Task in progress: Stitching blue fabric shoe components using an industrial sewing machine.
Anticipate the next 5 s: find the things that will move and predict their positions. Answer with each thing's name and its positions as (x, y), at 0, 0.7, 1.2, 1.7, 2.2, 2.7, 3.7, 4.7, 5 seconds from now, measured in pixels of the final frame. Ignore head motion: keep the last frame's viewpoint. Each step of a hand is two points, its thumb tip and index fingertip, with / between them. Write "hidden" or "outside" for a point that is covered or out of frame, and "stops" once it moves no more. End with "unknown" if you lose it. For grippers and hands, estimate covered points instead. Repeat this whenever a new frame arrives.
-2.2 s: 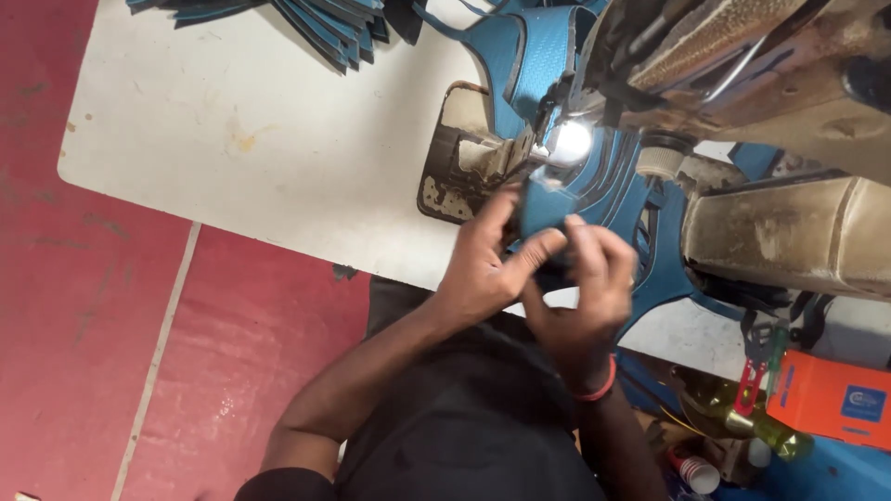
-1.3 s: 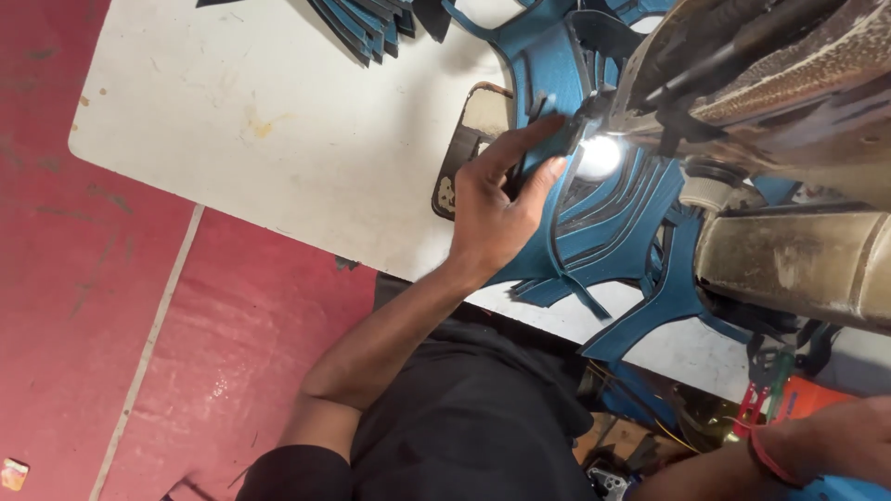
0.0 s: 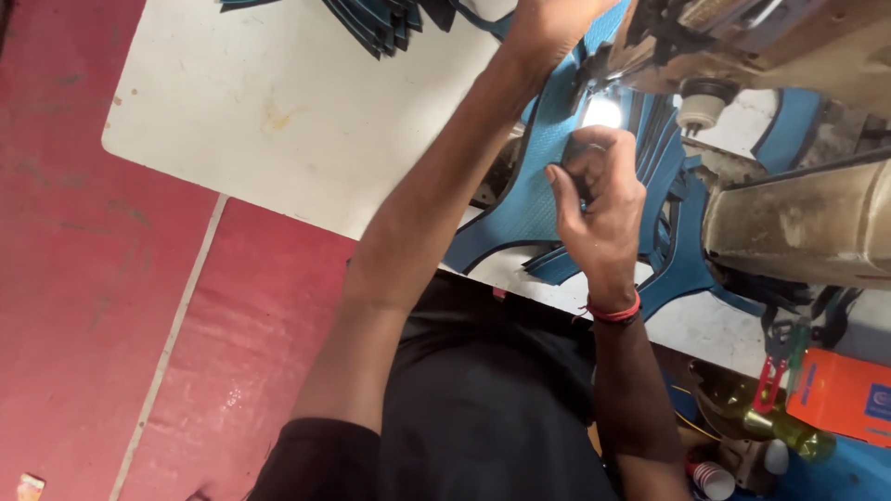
blue fabric shoe upper piece: (529, 202) (536, 198) (527, 217) (537, 185) (527, 170) (535, 151) (530, 83) (478, 87) (533, 95)
left hand: (583, 4)/(580, 16) (557, 99)/(549, 47) (538, 146)/(538, 107) (541, 160)/(525, 100) (540, 209)/(504, 122) (524, 173)/(525, 141) (542, 114)/(555, 79) (539, 144)/(524, 110) (535, 131)/(547, 82)
right hand: (549, 166)/(579, 136) (556, 184)/(590, 126) (547, 174)/(565, 129) (556, 165)/(569, 130) (556, 165)/(565, 134) (553, 170)/(560, 137) (550, 164)/(550, 134) outside/(879, 340) (841, 290)/(887, 305)

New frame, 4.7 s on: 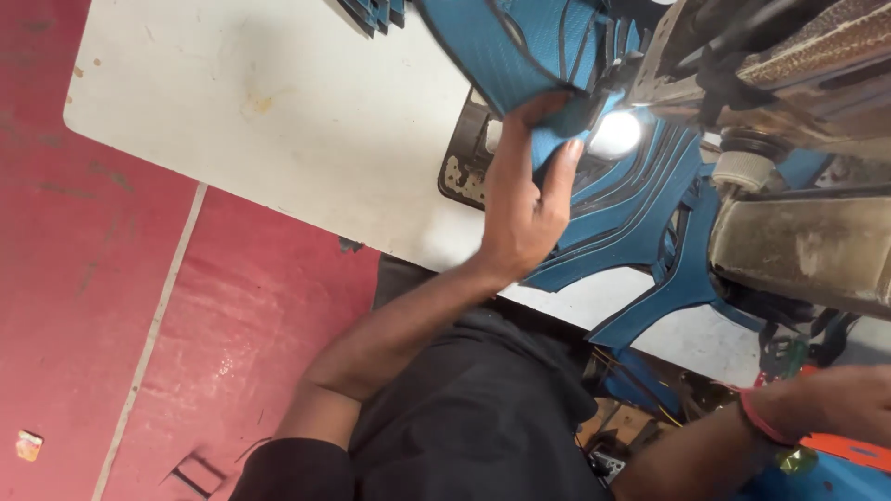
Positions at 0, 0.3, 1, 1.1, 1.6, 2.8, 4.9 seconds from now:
blue fabric shoe upper piece: (508, 72) (567, 86) (560, 107) (561, 104) (553, 117) (582, 109) (620, 85)
left hand: (568, 141)/(556, 103) (563, 125)/(585, 73) (567, 135)/(583, 96) (569, 134)/(587, 102) (571, 170)/(573, 112) (555, 138)/(585, 74) (628, 29)/(646, 36)
right hand: outside/(883, 367) (856, 316)/outside (866, 315)/(858, 307) (770, 248)/(780, 232) (591, 159)/(607, 124) (588, 160)/(601, 131) (854, 267)/(882, 241)

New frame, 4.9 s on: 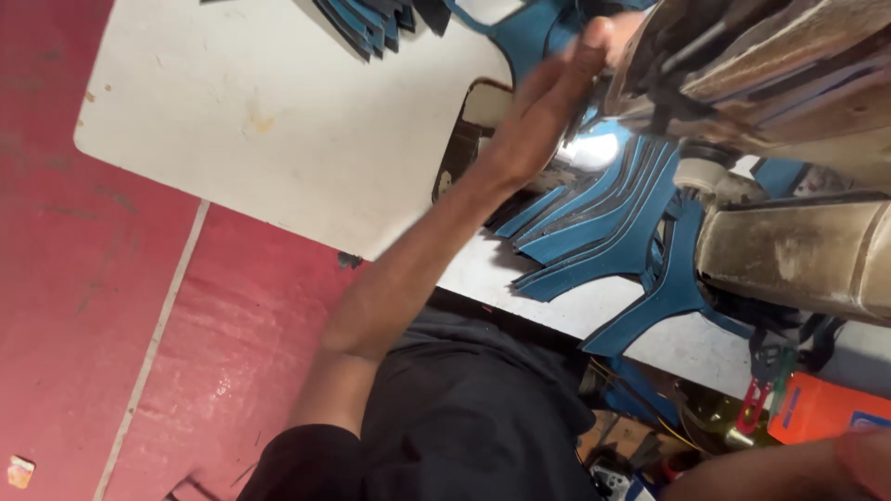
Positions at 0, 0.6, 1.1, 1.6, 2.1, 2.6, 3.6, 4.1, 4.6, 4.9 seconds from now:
blue fabric shoe upper piece: (578, 97) (497, 209) (508, 205) (523, 187) (532, 173) (532, 115) (549, 72) (561, 57) (560, 52) (566, 49)
left hand: (577, 47)/(601, 52) (526, 165)/(534, 116) (518, 163)/(516, 100) (517, 170)/(512, 114) (524, 143)/(516, 88) (523, 184)/(512, 154) (536, 142)/(551, 104) (558, 116)/(569, 82) (556, 119)/(566, 86) (561, 121)/(569, 78)
right hand: (792, 255)/(812, 230) (547, 176)/(564, 131) (544, 167)/(561, 136) (546, 166)/(560, 138) (551, 164)/(561, 139) (549, 165)/(560, 139) (546, 166)/(556, 140) (889, 357)/(866, 367) (844, 334)/outside (733, 263)/(734, 256)

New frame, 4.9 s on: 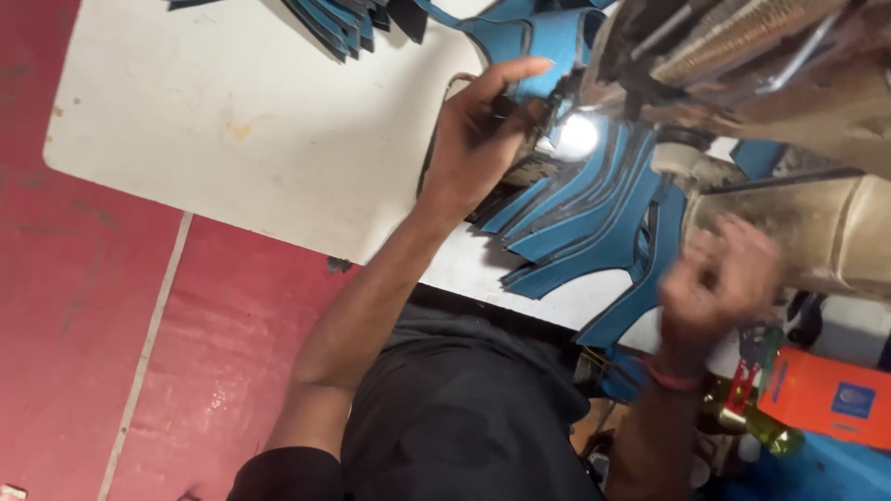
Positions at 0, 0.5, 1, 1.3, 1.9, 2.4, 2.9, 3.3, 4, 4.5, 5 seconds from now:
blue fabric shoe upper piece: (543, 45) (538, 37) (538, 37) (538, 37) (538, 37) (538, 37) outside hidden hidden hidden hidden
blue fabric shoe upper piece: (615, 239) (626, 229) (520, 241) (511, 229) (519, 223) (515, 206) (512, 195) (517, 169) (517, 156) (519, 134) (519, 82)
left hand: (542, 116)/(548, 73) (520, 172)/(523, 146) (537, 173)/(530, 132) (527, 161)/(522, 121) (536, 147)/(533, 102) (529, 106)/(519, 52) outside (520, 182)/(498, 125) (511, 210)/(501, 183) (508, 160)/(505, 132) (520, 127)/(528, 91)
right hand: (717, 249)/(718, 242) (643, 207)/(688, 185) (542, 198)/(562, 160) (624, 208)/(646, 180) (838, 315)/(863, 334) (569, 208)/(603, 176) (528, 189)/(563, 145) (536, 168)/(553, 129) (536, 168)/(545, 139) (517, 197)/(530, 147) (525, 174)/(524, 141)

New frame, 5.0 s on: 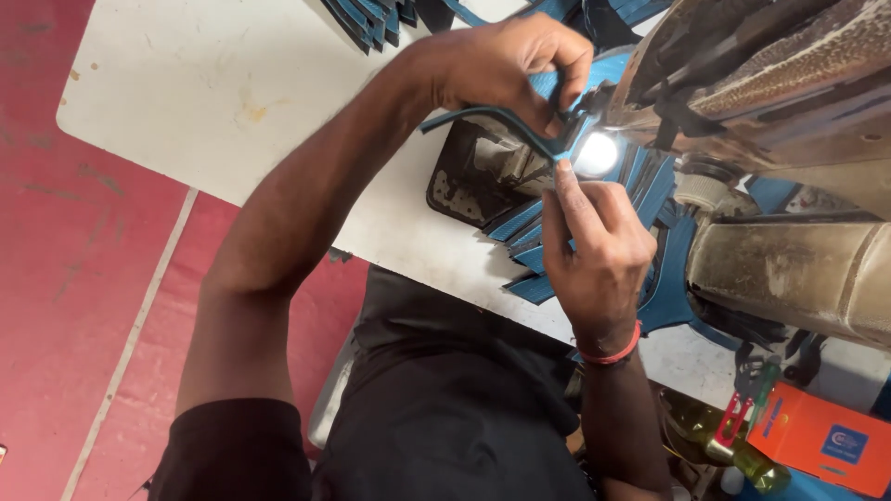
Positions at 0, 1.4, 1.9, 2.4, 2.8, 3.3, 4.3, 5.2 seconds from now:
blue fabric shoe upper piece: (560, 100) (507, 94) (539, 137) (538, 129) (525, 147) (535, 138) (556, 127) (546, 71)
left hand: (552, 144)/(565, 109) (545, 158)/(545, 122) (550, 169)/(566, 131) (552, 154)/(568, 127) (545, 176)/(551, 132) (532, 200)/(531, 151) (541, 149)/(573, 102) (565, 134)/(564, 82)

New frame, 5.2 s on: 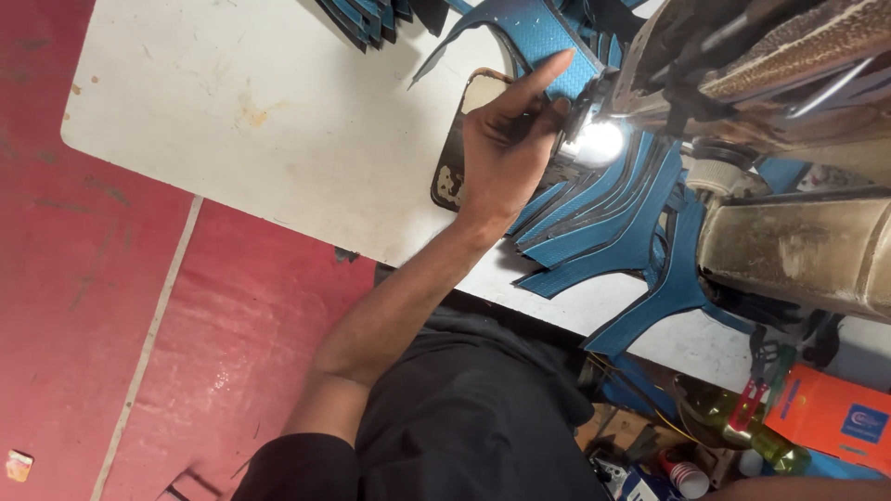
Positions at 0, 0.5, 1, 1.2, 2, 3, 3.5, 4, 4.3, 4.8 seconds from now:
blue fabric shoe upper piece: (543, 49) (594, 116) (520, 203) (509, 215) (525, 191) (548, 174) (550, 118) (564, 92) (569, 76) (577, 47)
left hand: (565, 114)/(562, 59) (574, 60)/(592, 42) (559, 164)/(559, 128) (548, 157)/(556, 130) (530, 180)/(521, 117) (534, 145)/(527, 87) (534, 192)/(531, 168) (530, 186)/(541, 143) (544, 159)/(552, 118) (568, 115)/(575, 75)

